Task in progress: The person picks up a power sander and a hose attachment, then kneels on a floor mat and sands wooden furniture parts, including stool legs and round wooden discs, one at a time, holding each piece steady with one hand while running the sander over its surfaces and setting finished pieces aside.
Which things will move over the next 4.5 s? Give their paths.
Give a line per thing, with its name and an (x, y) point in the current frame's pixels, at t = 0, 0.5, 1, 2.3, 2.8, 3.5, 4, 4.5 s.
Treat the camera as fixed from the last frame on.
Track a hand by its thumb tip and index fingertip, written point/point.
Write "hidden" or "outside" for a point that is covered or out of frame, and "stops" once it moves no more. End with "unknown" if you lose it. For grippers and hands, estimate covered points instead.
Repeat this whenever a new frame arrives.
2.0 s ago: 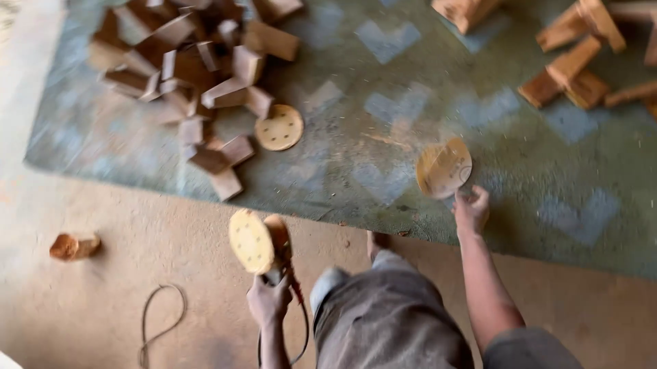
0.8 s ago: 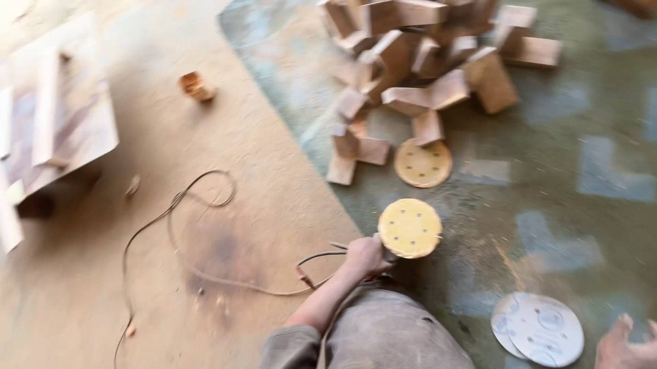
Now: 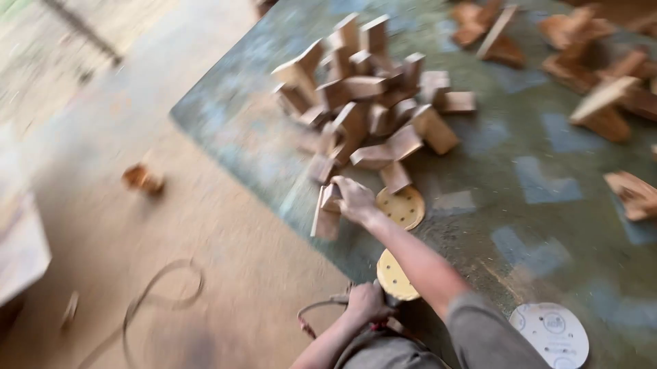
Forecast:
orange air sander with hose: (396, 277) (393, 274) (416, 277) (413, 261) (402, 266) (386, 273) (436, 272) outside
pale sanded wooden furniture leg: (327, 205) outside outside hidden outside stops
orange-brown wooden furniture leg: (632, 195) (632, 195) (632, 195) (632, 195) (644, 196) (490, 266) stops
left hand: (395, 312)/(377, 302) (380, 309)/(367, 283) (399, 301)/(382, 286) (400, 288)/(387, 268) unknown
right hand: (338, 194)/(336, 176) outside (560, 342)/(602, 353) (577, 255)/(607, 243) (650, 191)/outside (466, 303)/(496, 287) (443, 310)/(438, 290) outside

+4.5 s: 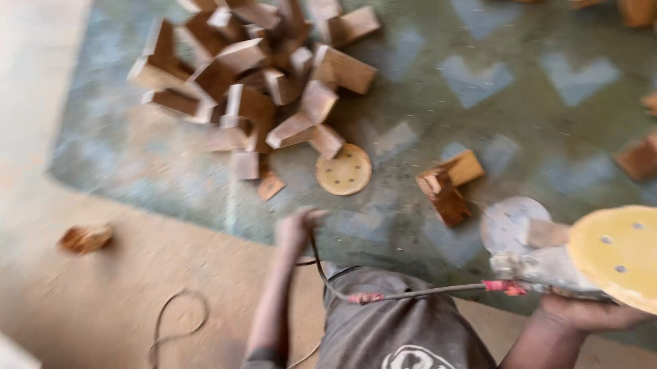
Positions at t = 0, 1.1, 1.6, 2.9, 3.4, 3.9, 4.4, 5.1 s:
orange air sander with hose: (606, 261) (438, 230) (433, 242) (476, 278) (447, 212) (442, 197) (443, 198) (489, 257)
orange-brown wooden furniture leg: (449, 186) (418, 192) (416, 195) (421, 197) (417, 222) (416, 226) (416, 231) (417, 207)
left hand: (313, 220)/(318, 208) (406, 215)/(412, 205) (409, 226)/(419, 211) (415, 226)/(421, 203) (405, 220)/(408, 199) (408, 220)/(407, 203) (407, 221)/(406, 205) (405, 195)/(396, 168)
right hand: (625, 290)/(620, 249) (428, 239)/(451, 215) (424, 253)/(448, 230) (464, 279)/(502, 259) (437, 224)/(461, 199) (433, 213)/(456, 187) (434, 210)/(456, 182) (476, 262)/(509, 234)

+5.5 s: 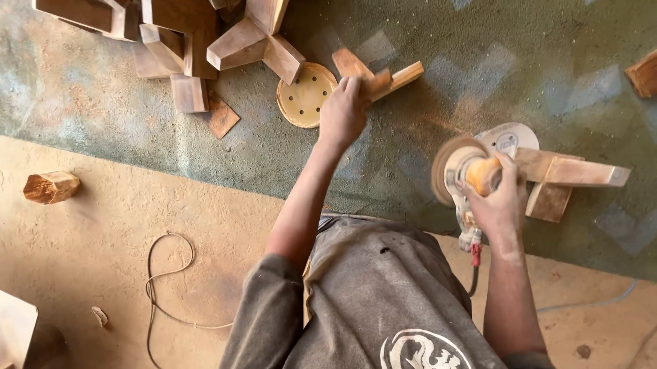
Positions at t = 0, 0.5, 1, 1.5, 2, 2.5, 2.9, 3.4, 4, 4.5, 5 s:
orange air sander with hose: (470, 176) (423, 125) (429, 122) (436, 132) (487, 144) (427, 124) (385, 132) (482, 136) (504, 211) (423, 161) (406, 157)
orange-brown wooden furniture leg: (374, 80) (370, 112) (372, 114) (373, 116) (380, 114) (374, 115) (369, 99) (385, 113) (404, 130) (407, 115) (409, 113)
left hand: (370, 106)/(365, 76) (367, 133)/(365, 121) (371, 134)/(372, 124) (371, 143)/(376, 124) (370, 139)/(377, 119) (373, 139)/(376, 122) (377, 146)/(373, 125) (376, 133)/(378, 115) (364, 157)/(364, 136) (388, 144)/(389, 137) (390, 154)/(392, 142)
right hand: (460, 184)/(499, 149) (417, 143)/(429, 101) (423, 143)/(441, 100) (421, 147)/(456, 108) (476, 149)/(518, 107) (409, 147)/(438, 94) (383, 158)/(395, 107) (467, 150)/(502, 102) (491, 216)/(548, 194) (412, 181)/(437, 137) (408, 184)/(419, 138)

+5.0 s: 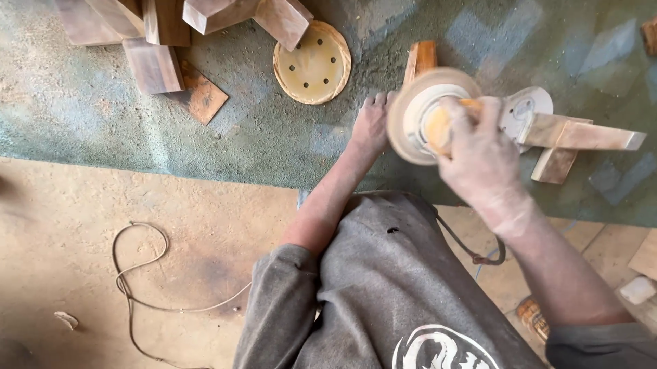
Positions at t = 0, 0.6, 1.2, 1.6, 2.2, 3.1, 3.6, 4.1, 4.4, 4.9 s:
orange air sander with hose: (436, 121) (525, 159) (461, 149) (474, 134) (486, 136) (564, 175) (435, 143) (442, 143) (520, 155) (498, 182)
orange-brown wooden furniture leg: (419, 66) (423, 90) (447, 93) (459, 92) (459, 99) (453, 106) (462, 88) (470, 88) (447, 119) (388, 88)
left hand: (397, 115)/(400, 101) (422, 123)/(437, 83) (386, 136)/(400, 112) (397, 132)/(410, 111) (409, 133)/(414, 111) (394, 133)/(408, 110) (391, 140)/(403, 119) (391, 142)/(404, 124) (380, 142)/(396, 122) (392, 127)/(375, 118)
right hand: (437, 152)/(454, 98) (515, 167)/(572, 137) (450, 172)/(496, 123) (458, 155)/(496, 107) (464, 159)/(505, 106) (549, 185)/(605, 146) (439, 175)/(454, 135) (443, 172)/(469, 130) (502, 172)/(552, 137) (489, 190)/(533, 166)

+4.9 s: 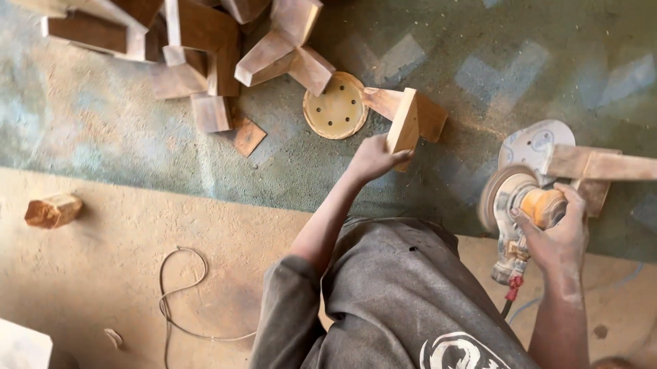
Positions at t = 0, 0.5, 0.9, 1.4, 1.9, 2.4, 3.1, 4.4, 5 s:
orange air sander with hose: (525, 207) (554, 193) (445, 159) (493, 144) (443, 160) (511, 154) (540, 199) (454, 158) (491, 180)
orange-brown wooden furniture leg: (407, 118) (419, 121) (430, 105) (437, 123) (436, 111) (436, 141) (428, 129) (418, 111) (430, 131)
left hand: (411, 153)/(396, 146) (412, 143)/(414, 124) (416, 145)/(418, 133) (415, 149)/(418, 138) (414, 156)/(420, 140) (407, 162)/(412, 150) (404, 158)/(405, 141) (416, 148)/(422, 130) (429, 154)/(430, 130)
right hand: (515, 215)/(561, 190) (536, 207)/(596, 183) (437, 187)/(465, 140) (479, 167)/(521, 117) (440, 189)/(460, 143) (504, 178)/(545, 132) (532, 211)/(583, 191) (446, 183)/(467, 136) (478, 187)/(513, 155)

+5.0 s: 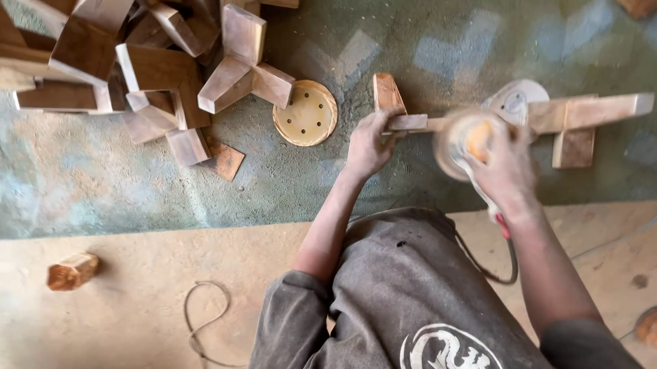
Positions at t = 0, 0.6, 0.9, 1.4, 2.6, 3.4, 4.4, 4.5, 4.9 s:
orange air sander with hose: (472, 146) (486, 148) (482, 148) (523, 152) (461, 178) (462, 142) (467, 153) (457, 150) (449, 143)
orange-brown wooden furniture leg: (398, 111) (401, 109) (401, 106) (378, 123) (402, 142) (418, 133) (419, 133) (414, 133) (412, 132)
left hand: (403, 133)/(398, 109) (399, 129)/(396, 112) (407, 127)/(410, 109) (362, 162)/(357, 147) (408, 134)/(417, 118) (404, 130)/(408, 117) stops
right hand: (461, 156)/(487, 115) (482, 152)/(501, 114) (481, 163)/(511, 121) (511, 164)/(558, 125) (452, 194)/(481, 153) (448, 161)/(471, 120) (453, 163)/(485, 130) (445, 167)/(474, 132) (441, 163)/(466, 126)

